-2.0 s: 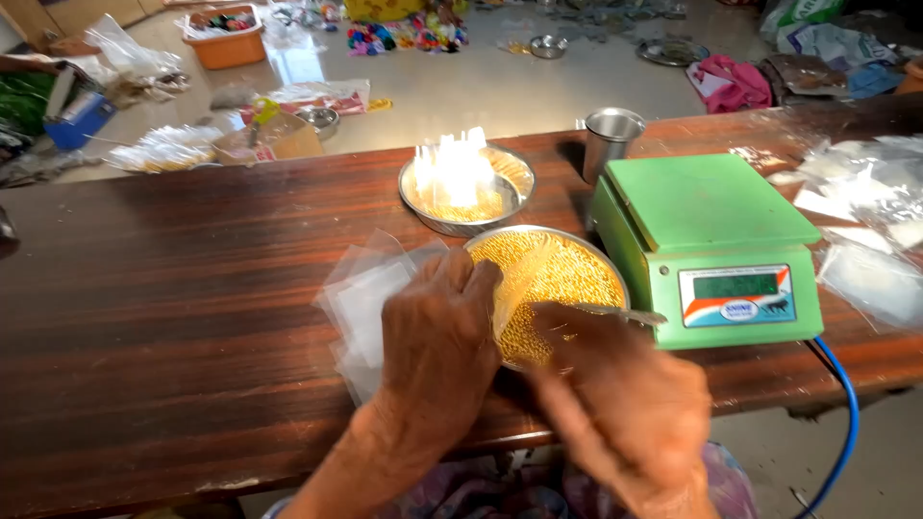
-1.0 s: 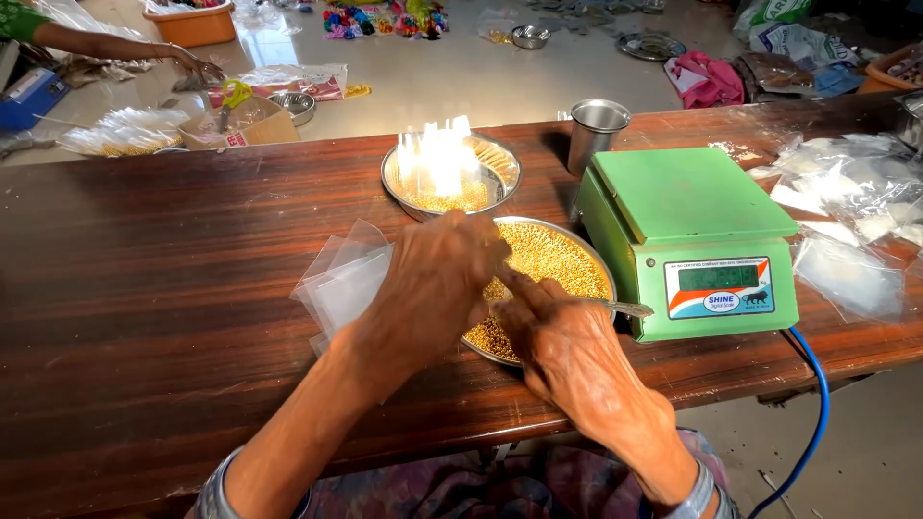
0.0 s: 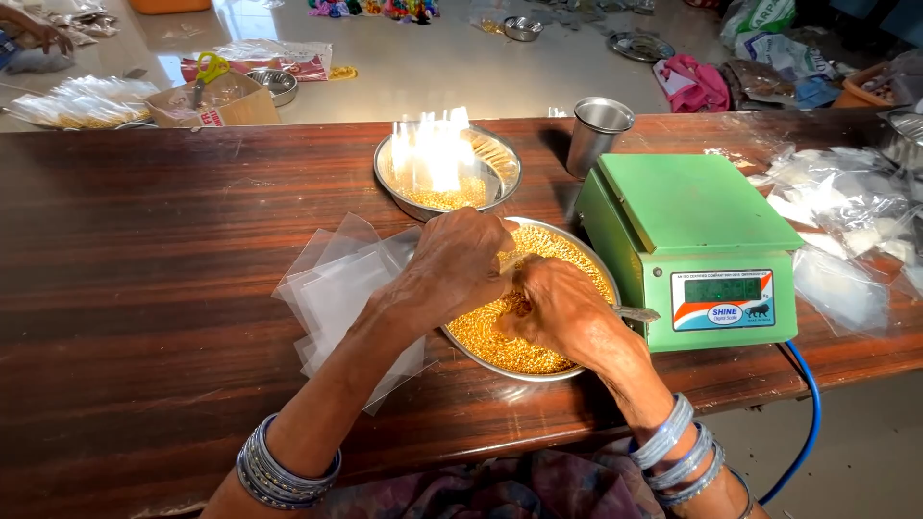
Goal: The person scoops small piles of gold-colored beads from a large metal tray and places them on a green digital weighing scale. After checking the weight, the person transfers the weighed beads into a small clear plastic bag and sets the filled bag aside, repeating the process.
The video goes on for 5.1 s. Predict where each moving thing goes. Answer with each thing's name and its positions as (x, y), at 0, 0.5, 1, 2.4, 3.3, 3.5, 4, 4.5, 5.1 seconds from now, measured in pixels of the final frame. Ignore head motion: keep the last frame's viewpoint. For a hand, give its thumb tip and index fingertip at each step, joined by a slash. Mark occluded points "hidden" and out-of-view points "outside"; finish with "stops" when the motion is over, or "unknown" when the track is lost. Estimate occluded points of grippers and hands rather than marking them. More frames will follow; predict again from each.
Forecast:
small clear plastic bag for gold beads: (513, 262) (526, 261) (515, 253) (520, 261) (522, 247) (535, 257) (536, 244) (627, 217) (730, 154)
left hand: (508, 283)/(496, 266) (501, 265)/(506, 250) (500, 256)/(532, 251) (494, 251)/(510, 230) (495, 222)/(501, 173) (514, 215)/(516, 169) (515, 218)/(476, 172) (597, 189)/(586, 199) (684, 119)/(676, 101)
right hand: (498, 331)/(508, 294) (543, 247)/(543, 242) (511, 242)/(523, 251) (544, 262)/(543, 256) (533, 294)/(560, 245) (537, 261)/(547, 261) (578, 264)/(572, 256) (667, 209)/(667, 212) (773, 153)/(791, 149)

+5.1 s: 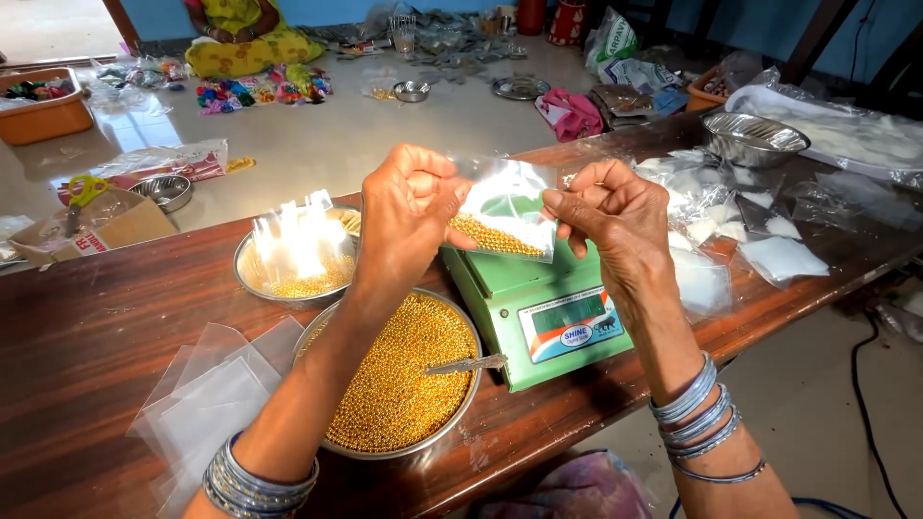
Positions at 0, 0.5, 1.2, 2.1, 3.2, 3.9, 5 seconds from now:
small clear plastic bag for gold beads: (502, 212) (516, 190) (533, 221) (546, 229) (546, 229) (546, 229) (541, 220)
left hand: (466, 185)/(458, 170) (479, 169)/(485, 131) (483, 216)/(490, 219) (466, 275)/(463, 237) (521, 266)/(502, 215) (531, 278)/(509, 226) (510, 273)/(530, 220)
right hand: (550, 198)/(562, 192) (556, 193)/(551, 157) (569, 214)/(580, 213) (765, 367)/(763, 363) (784, 365)/(783, 358) (766, 362)/(766, 356) (764, 372)/(756, 364)

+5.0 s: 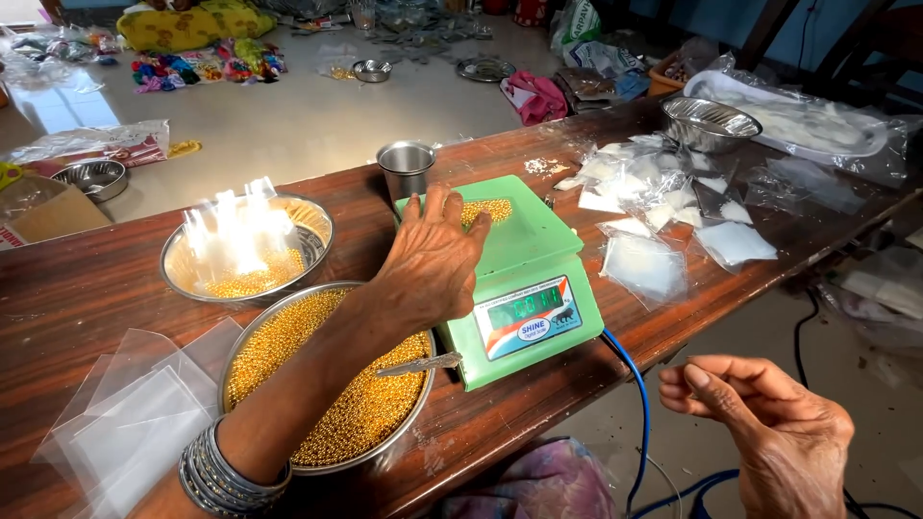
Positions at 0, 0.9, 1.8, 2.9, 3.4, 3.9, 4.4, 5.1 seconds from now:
small clear plastic bag for gold beads: (485, 213) (380, 275) (311, 330) (416, 180) (459, 218) (450, 224) stops
left hand: (455, 270)/(474, 213) (309, 281)/(323, 268) (283, 343)/(248, 352) (378, 151)/(384, 160) (428, 230)/(426, 227) (386, 248)/(414, 221) (312, 281)/(354, 215) (304, 290)/(339, 232)
right hand: (707, 368)/(700, 359) (478, 306)/(473, 291) (320, 370)/(336, 362) (467, 485)/(464, 482) (490, 470)/(479, 460) (491, 471)/(485, 466) (477, 493)/(472, 493) (449, 508)/(442, 507)

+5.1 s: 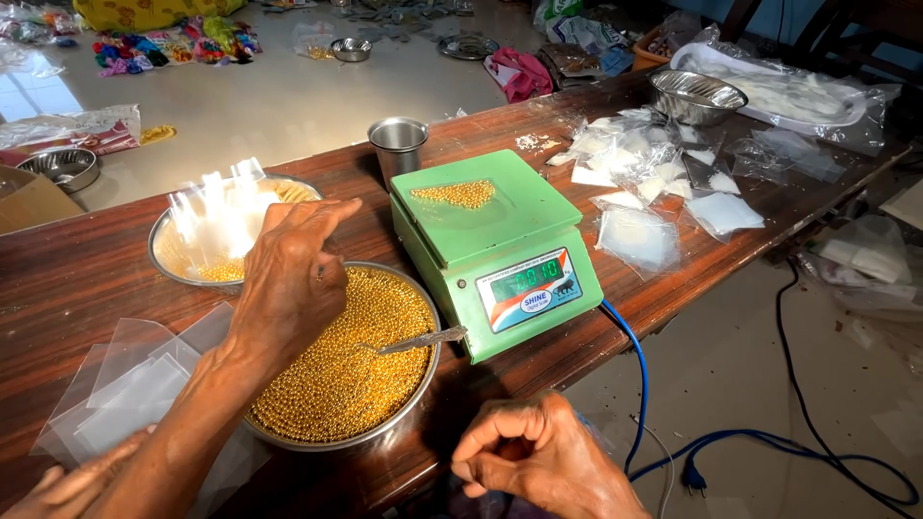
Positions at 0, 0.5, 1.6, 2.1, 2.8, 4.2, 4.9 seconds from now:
small clear plastic bag for gold beads: (456, 196) (456, 196) (346, 217) (258, 216) (267, 217) hidden hidden
left hand: (315, 262)/(349, 203) (380, 235)/(382, 210) (292, 155)/(293, 166) (158, 185)/(181, 192) (201, 223)/(199, 223) (167, 448)/(130, 388) (209, 490)/(159, 487)
right hand: (471, 470)/(464, 469) (355, 358)/(325, 350) (389, 220)/(393, 136) (277, 211)/(268, 174) (266, 222)/(248, 206) (350, 374)/(322, 341) (303, 379)/(314, 357)

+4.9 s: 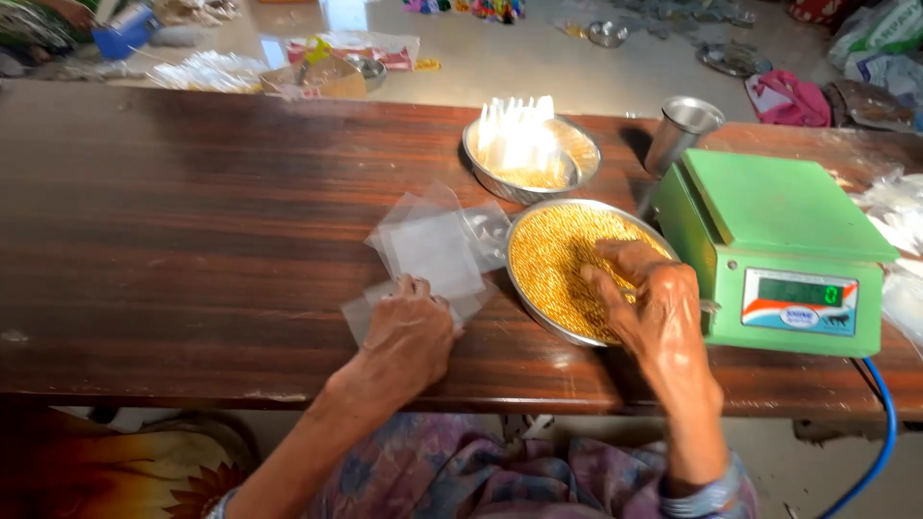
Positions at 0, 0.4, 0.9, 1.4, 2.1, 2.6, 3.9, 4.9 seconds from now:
small clear plastic bag for gold beads: (425, 274) (417, 280) (435, 260) (560, 289) (592, 312) (587, 322) (552, 275) (557, 230)
left hand: (459, 333)/(428, 314) (390, 315)/(406, 299) (451, 240)/(438, 247) (543, 242)/(550, 255) (625, 273)/(607, 249) (579, 272)/(560, 263) (537, 261)/(545, 229) (511, 239)/(525, 225)
right hand: (584, 279)/(594, 268) (611, 298)/(609, 281) (595, 297)/(593, 275) (603, 297)/(591, 299) (596, 297)/(612, 307) (586, 301)/(605, 306) (564, 294)/(548, 258) (565, 275)/(563, 260)

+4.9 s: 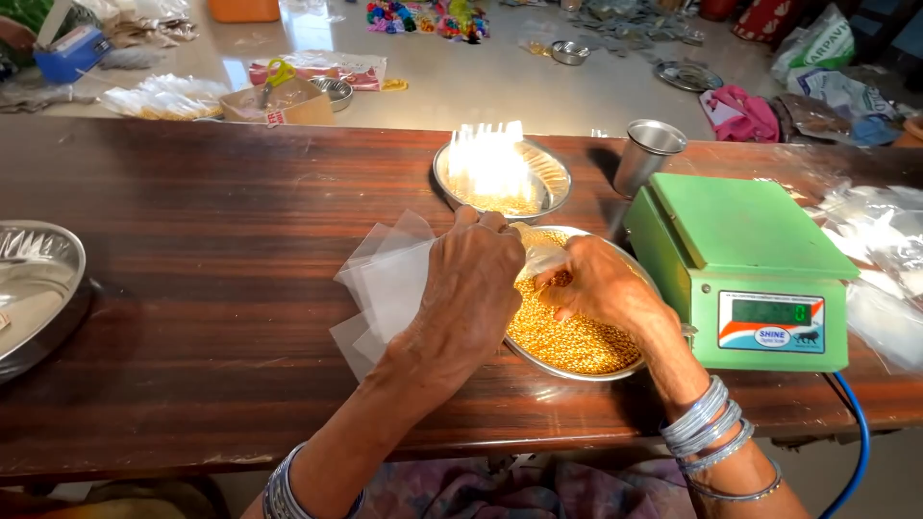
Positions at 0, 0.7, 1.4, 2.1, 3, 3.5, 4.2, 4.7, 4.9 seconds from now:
small clear plastic bag for gold beads: (537, 257) (593, 266) (582, 265) (558, 257) (573, 265) (570, 270) (565, 274) (591, 255) (594, 256)
left hand: (490, 273)/(504, 258) (562, 277)/(571, 254) (566, 283)/(550, 269) (535, 247)/(534, 238) (538, 269)/(533, 264) (549, 277)/(540, 266) (547, 247)/(550, 247) (564, 221)/(572, 240) (552, 204)/(575, 221)
right hand: (547, 303)/(545, 287) (602, 245)/(597, 240) (576, 253)/(574, 250) (622, 309)/(613, 299) (611, 273)/(602, 259) (591, 259)/(566, 241) (602, 272)/(598, 268) (620, 263)/(615, 259) (629, 266)/(626, 264)

